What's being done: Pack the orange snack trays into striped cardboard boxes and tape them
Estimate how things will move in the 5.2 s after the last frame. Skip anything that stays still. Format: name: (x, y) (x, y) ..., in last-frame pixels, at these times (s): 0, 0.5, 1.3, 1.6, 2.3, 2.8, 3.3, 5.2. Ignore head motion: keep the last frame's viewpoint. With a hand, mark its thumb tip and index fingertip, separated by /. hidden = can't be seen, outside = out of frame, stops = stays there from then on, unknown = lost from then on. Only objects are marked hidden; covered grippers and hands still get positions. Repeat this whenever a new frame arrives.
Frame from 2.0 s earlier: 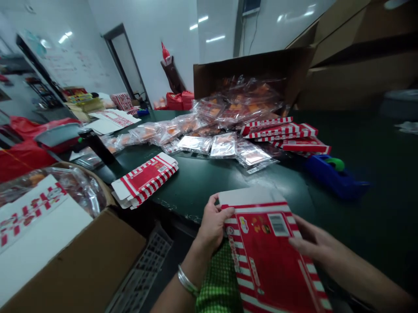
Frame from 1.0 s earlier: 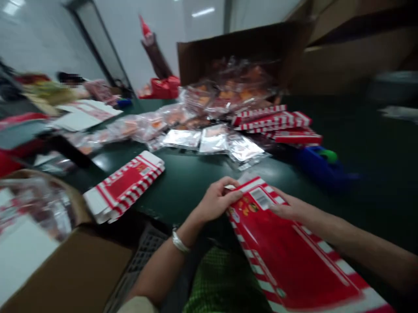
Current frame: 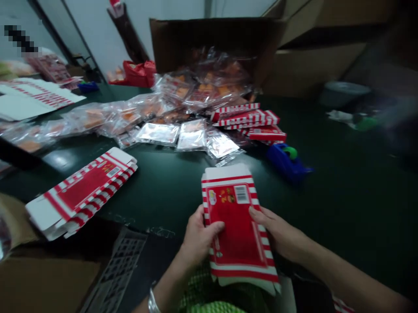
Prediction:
red striped cardboard box: (236, 228) (251, 277) (255, 301) outside outside outside outside hidden
blue tape dispenser: (287, 162) (287, 162) (287, 162) (287, 162) (287, 162) (287, 162) (287, 162) (297, 163)
left hand: (230, 221)/(220, 208) (246, 267)/(242, 246) (246, 272)/(233, 225) (247, 270)/(237, 255) (257, 281)/(249, 266) unknown
right hand: (247, 208)/(233, 201) (279, 274)/(253, 236) (305, 301)/(286, 237) outside/(280, 255) (323, 307)/outside unknown

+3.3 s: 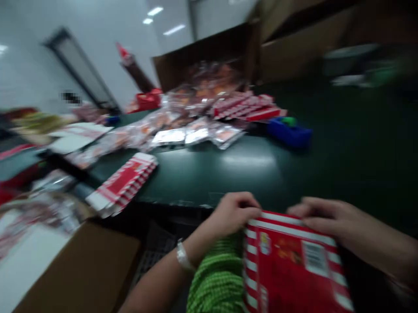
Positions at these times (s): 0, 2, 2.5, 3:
red striped cardboard box: (294, 278) hidden hidden (279, 206)
blue tape dispenser: (289, 132) (302, 127) (287, 125) (287, 125)
right hand: (303, 218)/(304, 225) (318, 117)/(317, 122) (312, 127)/(308, 129) unknown

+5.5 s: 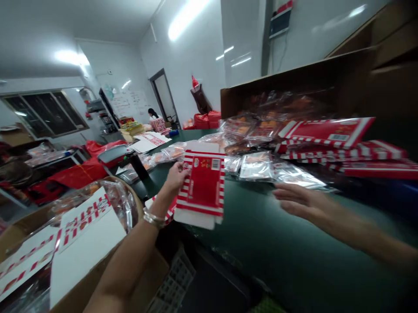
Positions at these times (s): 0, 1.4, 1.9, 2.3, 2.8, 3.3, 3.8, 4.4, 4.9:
red striped cardboard box: (202, 183) (382, 281) (396, 290) outside outside outside outside hidden hidden
left hand: (194, 170)/(191, 167) (304, 242)/(309, 242) (262, 212)/(260, 208) (381, 291)/(330, 239) outside/(325, 273) outside/(318, 267) outside outside outside
right hand: (274, 204)/(270, 193) (339, 233)/(308, 228) (378, 239)/(355, 242) (415, 278)/(357, 239) outside/(404, 289) outside outside outside unknown

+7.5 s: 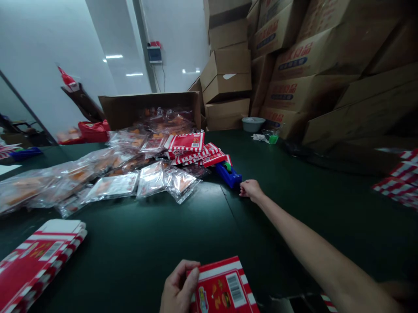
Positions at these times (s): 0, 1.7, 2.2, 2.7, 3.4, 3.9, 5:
red striped cardboard box: (222, 293) (245, 152) (239, 178) (233, 205) stops
red striped cardboard box: (29, 265) (29, 265) (8, 285) (58, 223) (218, 280) (218, 247) hidden
left hand: (199, 264)/(200, 270) (77, 238)/(78, 226) (34, 260)/(7, 258) (20, 220)/(21, 210) (166, 271)/(172, 265) (183, 254)/(177, 233) unknown
right hand: (236, 176)/(236, 177) (255, 149)/(247, 158) unknown

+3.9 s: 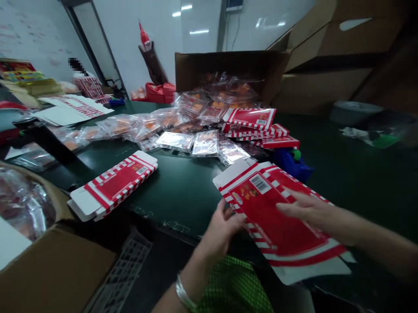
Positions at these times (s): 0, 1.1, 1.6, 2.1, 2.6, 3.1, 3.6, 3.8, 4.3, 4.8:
red striped cardboard box: (278, 219) hidden hidden (250, 283) (265, 302) outside (275, 312) outside outside outside

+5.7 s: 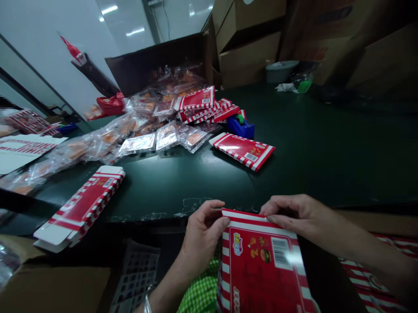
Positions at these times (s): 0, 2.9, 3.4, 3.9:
red striped cardboard box: (263, 274) hidden hidden (224, 173)
blue tape dispenser: (240, 129) (275, 127) (278, 124) (278, 124)
right hand: (264, 217)/(264, 224) (287, 122)/(286, 124) (289, 129)/(284, 130) unknown

